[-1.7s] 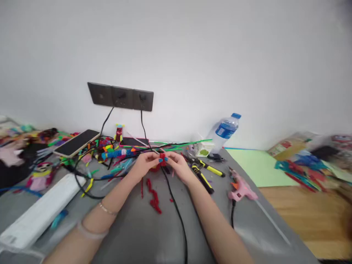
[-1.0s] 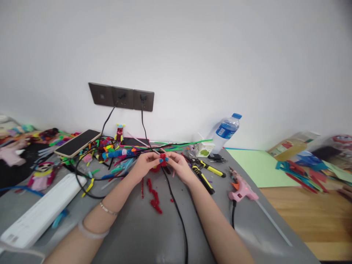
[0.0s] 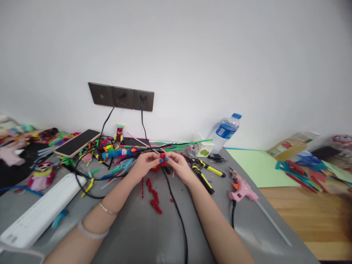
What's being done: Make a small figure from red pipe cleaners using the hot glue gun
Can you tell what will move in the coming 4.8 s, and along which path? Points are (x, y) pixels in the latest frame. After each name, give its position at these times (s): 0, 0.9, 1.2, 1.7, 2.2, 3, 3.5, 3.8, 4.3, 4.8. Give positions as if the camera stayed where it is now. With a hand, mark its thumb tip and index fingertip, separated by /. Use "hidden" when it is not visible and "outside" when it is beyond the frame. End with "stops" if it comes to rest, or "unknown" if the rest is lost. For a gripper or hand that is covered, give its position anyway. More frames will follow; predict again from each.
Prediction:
left hand: (164, 160)/(160, 162) (164, 160)/(161, 162) (164, 160)/(160, 162) (164, 160)/(160, 162) (161, 156)/(160, 159) (161, 158)/(162, 159) (159, 155)/(160, 155) (160, 156)/(161, 155) stops
right hand: (163, 157)/(163, 160) (164, 158)/(163, 159) (164, 158)/(163, 160) (164, 157)/(164, 159) (164, 162)/(162, 149) (162, 164)/(160, 152) (161, 162)/(161, 147) (161, 164)/(161, 151) (161, 164)/(160, 151) (164, 163)/(163, 151)

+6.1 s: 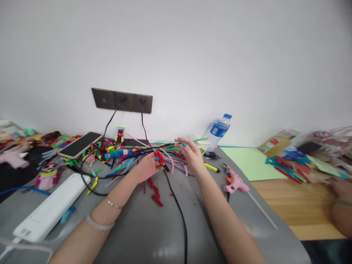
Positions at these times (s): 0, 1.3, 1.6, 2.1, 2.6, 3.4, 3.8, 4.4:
pink hot glue gun: (235, 183) (265, 173) (219, 150) (191, 149) (183, 153) stops
left hand: (161, 157)/(160, 156) (164, 157)/(161, 155) (159, 153)/(158, 152) (159, 151)/(159, 151) (159, 153)/(159, 149) (160, 154)/(159, 150) (158, 152)/(158, 149) (157, 151)/(157, 149)
right hand: (183, 142)/(179, 139) (260, 186)/(264, 181) (218, 159)/(213, 157) (192, 154)/(183, 163) (184, 158)/(185, 172) (184, 160)/(186, 173) stops

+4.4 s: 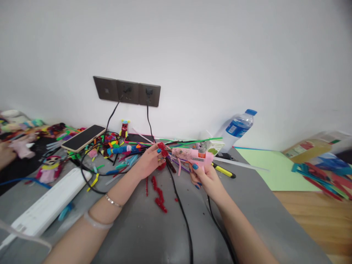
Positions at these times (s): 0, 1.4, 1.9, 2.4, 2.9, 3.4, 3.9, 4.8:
pink hot glue gun: (194, 157) (193, 158) (203, 154) (256, 161) (267, 196) (255, 192) stops
short red pipe cleaner piece: (161, 205) (161, 205) (161, 205) (161, 205) (161, 205) (161, 205) (160, 204) (179, 144)
left hand: (162, 150)/(162, 147) (160, 148)/(159, 145) (158, 147)/(156, 145) (159, 148)/(156, 145) (158, 147)/(156, 144) (159, 148)/(156, 145) (161, 149)/(158, 145) (163, 149)/(164, 146)
right hand: (192, 164)/(195, 178) (190, 165)/(197, 181) (201, 161)/(194, 170) (244, 163)/(243, 166) (263, 187)/(260, 187) (257, 219)/(253, 219) (166, 209)/(163, 206) (177, 145)/(178, 146)

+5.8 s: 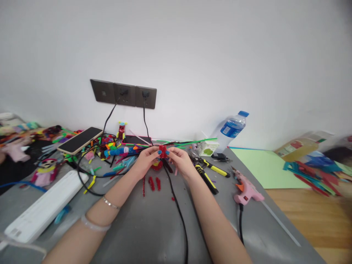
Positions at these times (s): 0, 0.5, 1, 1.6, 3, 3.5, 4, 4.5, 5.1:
right hand: (165, 151)/(166, 153) (165, 151)/(166, 153) (167, 150)/(168, 152) (166, 151)/(167, 153) (166, 152)/(166, 154) (165, 152)/(165, 154) (166, 151)/(166, 153) (170, 148)/(168, 147) (162, 155)/(161, 146)

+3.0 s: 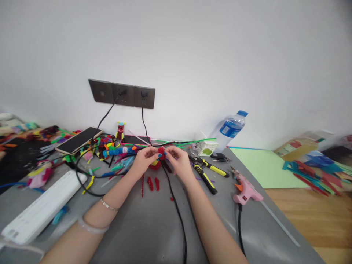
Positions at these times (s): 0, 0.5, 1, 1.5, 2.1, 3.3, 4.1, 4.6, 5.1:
left hand: (162, 155)/(159, 153) (162, 155)/(158, 154) (162, 154)/(161, 151) (160, 151)/(159, 150) stops
right hand: (165, 152)/(164, 154) (164, 152)/(164, 154) (164, 151)/(164, 154) (168, 148)/(167, 147) (161, 155)/(160, 146) (159, 157)/(162, 147) (160, 155)/(160, 146) stops

